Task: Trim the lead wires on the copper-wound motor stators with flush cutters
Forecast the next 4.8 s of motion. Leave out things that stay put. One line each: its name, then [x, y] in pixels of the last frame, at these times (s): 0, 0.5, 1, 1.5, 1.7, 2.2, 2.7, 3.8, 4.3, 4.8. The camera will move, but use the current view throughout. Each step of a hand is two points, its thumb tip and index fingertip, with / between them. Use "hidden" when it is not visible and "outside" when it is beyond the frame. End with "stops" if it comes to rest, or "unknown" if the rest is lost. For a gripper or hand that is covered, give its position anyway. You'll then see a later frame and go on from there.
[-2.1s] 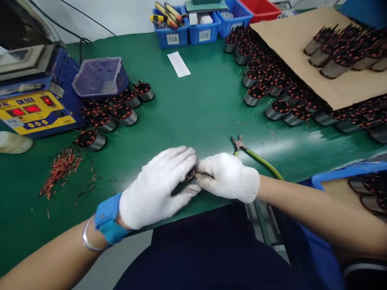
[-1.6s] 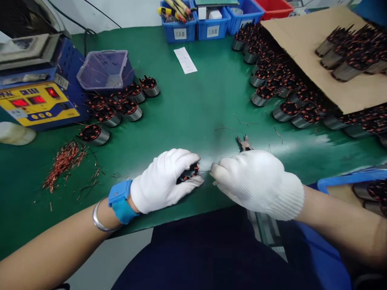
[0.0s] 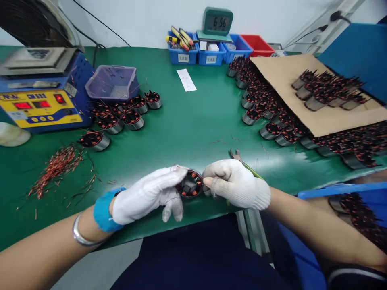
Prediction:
copper-wound motor stator: [190, 184] [194, 187] [196, 184] [186, 188] [183, 184] [170, 176] [169, 174] [176, 169] stops
green-handled flush cutters: [242, 162] [242, 162] [242, 162] [242, 162] [242, 162] [242, 162] [242, 162] [239, 125] [232, 107] [205, 181]
left hand: [185, 173]/[196, 178] [168, 181]/[171, 178] [189, 238]/[187, 234] [188, 187]/[191, 172] [191, 188]/[188, 169] [180, 184]/[173, 170] [180, 180]/[175, 172] [178, 166]/[180, 171] [180, 166]/[180, 171] [182, 168]/[180, 170]
right hand: [206, 184]/[209, 192] [207, 183]/[217, 196] [204, 185]/[214, 193] [201, 181]/[205, 192] [202, 194]/[197, 169] [239, 175]/[243, 166] [225, 201]/[226, 157] [238, 137]/[239, 121] [234, 119]/[236, 109] [219, 202]/[206, 183]

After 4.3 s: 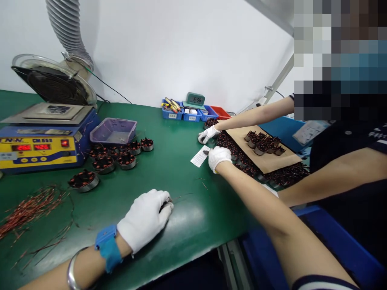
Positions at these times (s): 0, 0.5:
green-handled flush cutters: [209, 154] [191, 209]
right hand: [211, 161]/[212, 153] [203, 232]/[191, 217]

